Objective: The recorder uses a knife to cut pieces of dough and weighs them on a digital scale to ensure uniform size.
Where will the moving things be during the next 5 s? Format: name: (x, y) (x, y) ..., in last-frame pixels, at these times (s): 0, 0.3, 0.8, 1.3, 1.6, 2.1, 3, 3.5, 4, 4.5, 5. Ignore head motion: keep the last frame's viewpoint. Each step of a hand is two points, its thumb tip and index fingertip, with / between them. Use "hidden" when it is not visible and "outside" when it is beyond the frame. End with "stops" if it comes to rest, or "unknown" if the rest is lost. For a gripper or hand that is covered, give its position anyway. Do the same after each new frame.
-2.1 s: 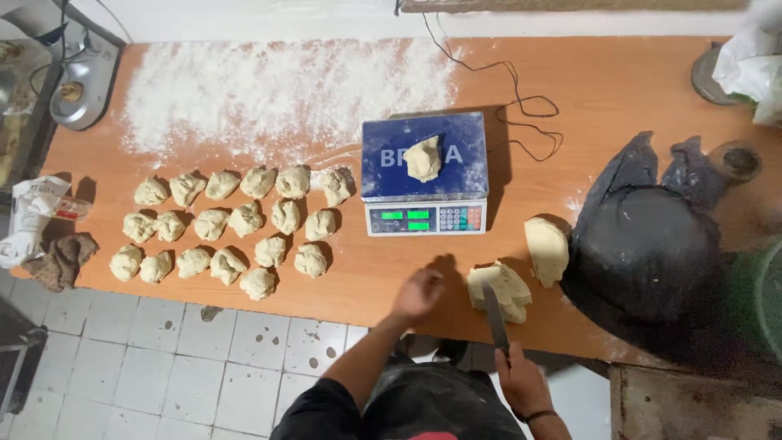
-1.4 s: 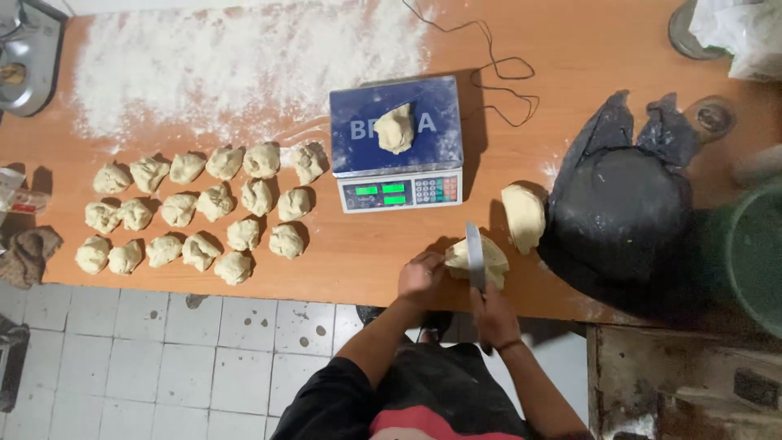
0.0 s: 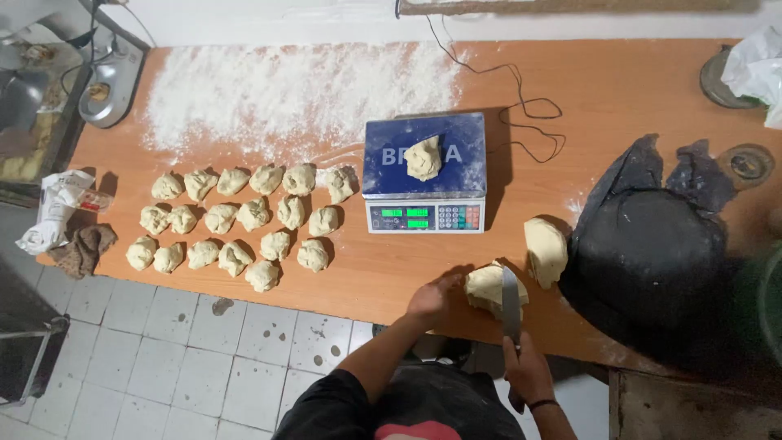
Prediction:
kitchen knife: (512, 313) (503, 309) (463, 224) (437, 202) (437, 258) (466, 292) (501, 303) (493, 334) (504, 320) (498, 260) (500, 260)
blue digital scale: (425, 171) (425, 171) (425, 171) (425, 171) (425, 171) (425, 171) (425, 171) (425, 171) (425, 171) (421, 181) (455, 181)
rounded dough portion: (423, 159) (423, 159) (423, 159) (374, 178) (347, 274) (321, 284) (284, 298) stops
squarish dough portion: hidden hidden hidden hidden hidden hidden hidden (483, 291) (416, 157) (400, 141) (400, 141)
left hand: (447, 293)/(455, 276) (452, 285)/(445, 284) (399, 193)/(396, 177) (350, 148)/(373, 144) (334, 267)/(346, 265) (318, 298)/(298, 274) (487, 306)/(496, 272) (478, 309)/(482, 268) (422, 167)/(416, 159) (346, 167)/(360, 169) (364, 144)/(369, 151)
right hand: (506, 341)/(509, 344) (500, 336)/(503, 340) (451, 264)/(457, 257) (421, 236)/(435, 238) (440, 287)/(446, 288) (467, 323)/(476, 325) (499, 338)/(504, 344) (494, 383)/(508, 366) (505, 352)/(516, 354) (494, 279)/(498, 294) (497, 277)/(501, 296)

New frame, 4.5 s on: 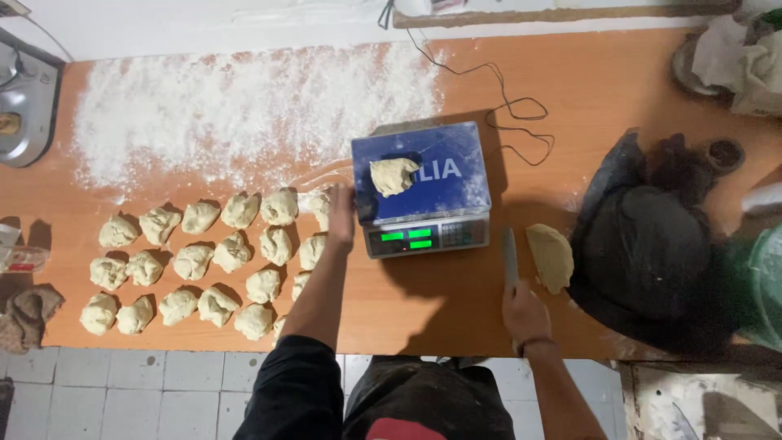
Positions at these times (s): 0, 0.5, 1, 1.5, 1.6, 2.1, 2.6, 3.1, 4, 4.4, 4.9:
kitchen knife: (511, 265) (513, 266) (505, 281) (506, 258) (505, 256) (488, 261) (522, 274) (502, 199) (467, 153) (449, 159) (515, 170)
blue digital scale: (422, 187) (452, 183) stops
squarish dough portion: (393, 176) (393, 176) (393, 176) (393, 176) (393, 176) (393, 176) (439, 157) (442, 153) (441, 153) (435, 156) (425, 161)
small dough scrap: hidden hidden hidden hidden hidden hidden hidden hidden hidden (455, 147) (448, 205)
left hand: (346, 184)/(360, 183) (366, 158)/(367, 161) (379, 264)/(383, 277) (433, 287)/(433, 281) (432, 287)/(432, 279) (414, 298)/(415, 293) (454, 178)/(416, 131) (445, 158)/(429, 125) (441, 160)/(433, 136) (439, 166)/(429, 144) (468, 156)/(470, 147)
right hand: (509, 286)/(513, 299) (512, 284)/(517, 302) (500, 315)/(506, 319) (512, 289)/(518, 288) (511, 289)/(517, 284) (492, 294)/(496, 295) (518, 308)/(521, 312) (510, 235)/(515, 239) (473, 184)/(481, 189) (469, 187)/(473, 178) (515, 207)/(521, 212)

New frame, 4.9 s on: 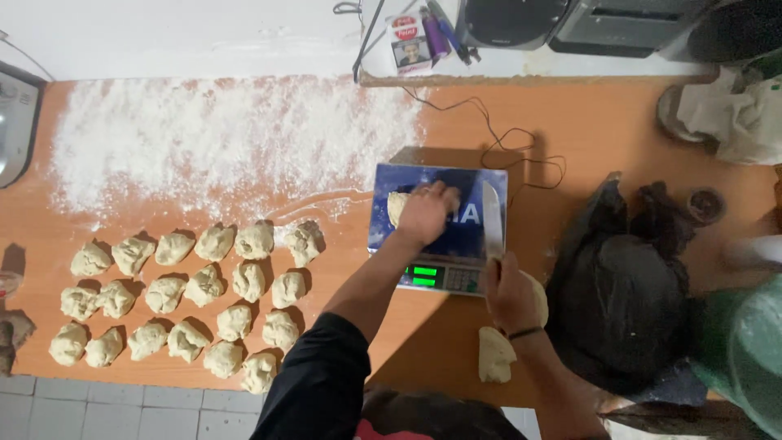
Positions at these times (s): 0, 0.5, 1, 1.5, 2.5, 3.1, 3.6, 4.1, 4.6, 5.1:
kitchen knife: (492, 226) (492, 293) (437, 345) (420, 359) (432, 246) (419, 234) (451, 331) (430, 338) (410, 343) (423, 337)
small dough scrap: (426, 256) (419, 317) (386, 335) (389, 334) (403, 313) (403, 313) (391, 316) (397, 314) stops
left hand: (447, 208)/(449, 199) (422, 330)/(421, 310) (385, 337)/(382, 320) (382, 343)/(377, 327) (402, 227)/(395, 223) (374, 235)/(367, 230) (395, 322)/(393, 313) (393, 319)/(393, 312) (387, 321)/(376, 307) (392, 218)/(374, 202)
right hand: (492, 264)/(498, 269) (486, 330)/(491, 332) (439, 377)/(448, 386) (426, 394)/(434, 389) (448, 277)/(462, 287) (438, 261)/(448, 258) (457, 365)/(465, 362) (437, 371)/(447, 374) (426, 371)/(434, 369) (432, 373)/(443, 371)

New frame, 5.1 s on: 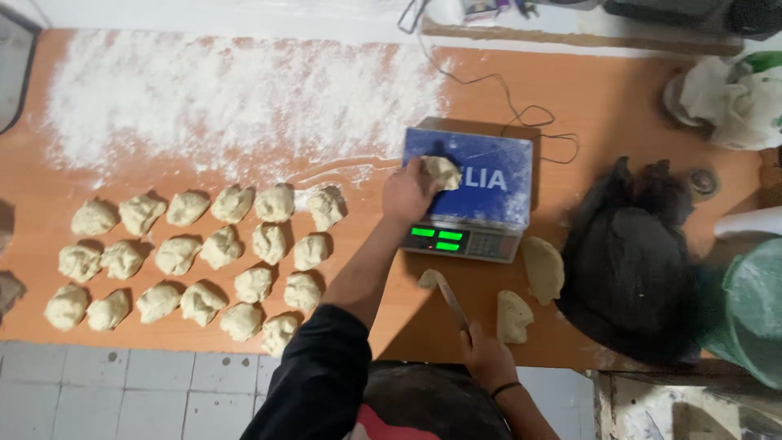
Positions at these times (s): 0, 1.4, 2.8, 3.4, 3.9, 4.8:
kitchen knife: (453, 304) (484, 244) (495, 298) (522, 347) (574, 343) (491, 321)
oblong dough chunk: (513, 317) (513, 317) (513, 317) (513, 317) (491, 243) (457, 184)
squarish dough portion: (440, 174) (440, 174) (363, 203) stops
left hand: (439, 181)/(420, 164) (418, 293)/(422, 280) (382, 220)/(362, 178) (480, 309)/(476, 300) (485, 224)/(489, 233) (434, 292)/(434, 280)
right hand: (463, 339)/(473, 337) (493, 278)/(494, 277) (495, 334)/(503, 337) (518, 366)/(520, 369) (578, 374)/(578, 382) (501, 354)/(502, 349)

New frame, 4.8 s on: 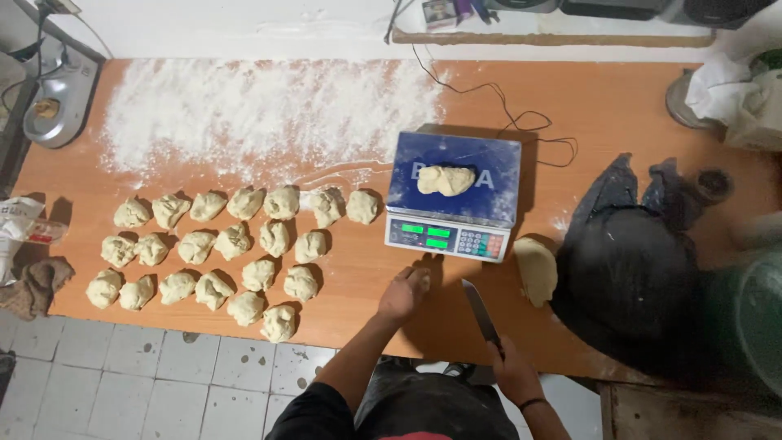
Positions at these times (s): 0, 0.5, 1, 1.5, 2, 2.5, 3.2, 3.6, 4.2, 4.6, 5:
kitchen knife: (483, 317) (454, 289) (441, 173) (426, 179) (472, 256) (456, 320) (457, 306) (443, 194) (427, 199) (452, 265) (460, 275)
small dough scrap: (423, 281) (421, 280) (422, 280) (422, 280) (422, 280) (415, 282) (408, 275) (409, 265) stops
left hand: (425, 286)/(425, 274) (416, 279)/(410, 262) (433, 196)/(431, 173) (419, 191)/(421, 182) (391, 275)/(397, 261) (413, 287)/(411, 276) (415, 281)/(409, 279) (434, 198)/(422, 184) (406, 207)/(403, 196) (409, 265)/(407, 261) (413, 284)/(411, 272)
right hand: (491, 349)/(494, 346) (460, 319)/(465, 320) (441, 195)/(454, 206) (442, 210)/(447, 203) (472, 289)/(481, 299) (461, 352)/(467, 355) (461, 334)/(467, 335) (449, 219)/(460, 232) (436, 224)/(450, 233) (455, 292)/(463, 298) (461, 303)/(465, 303)

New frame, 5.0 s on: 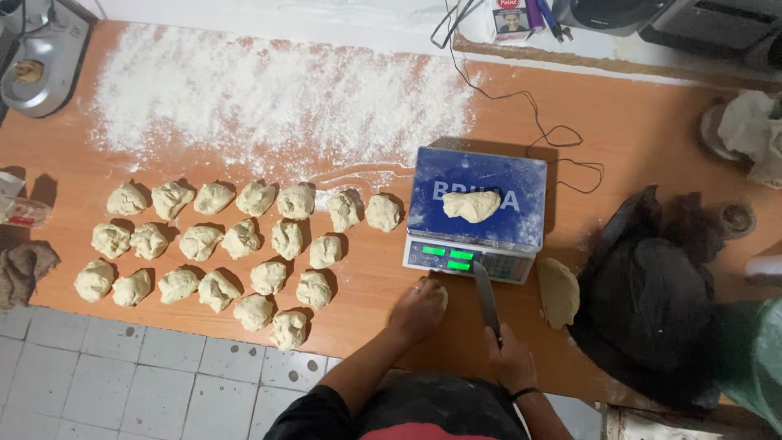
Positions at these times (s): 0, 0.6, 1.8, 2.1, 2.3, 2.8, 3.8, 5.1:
kitchen knife: (487, 302) (455, 313) (481, 321) (477, 316) (464, 312) (451, 323) (473, 250) (555, 298)
oblong dough chunk: (472, 205) (472, 205) (472, 205) (472, 205) (472, 205) (472, 205) (434, 221) (385, 247)
left hand: (439, 309)/(436, 295) (429, 301)/(425, 302) (470, 212)/(459, 200) (434, 275)/(431, 281) (429, 311)/(420, 298) (426, 302)/(422, 302) (416, 195)/(435, 195) (523, 276)/(523, 278)
right hand: (488, 333)/(490, 331) (469, 342)/(477, 343) (490, 353)/(499, 354) (487, 348)/(495, 348) (475, 343)/(482, 346) (467, 352)/(473, 353) (480, 282)/(493, 295) (568, 328)/(566, 323)

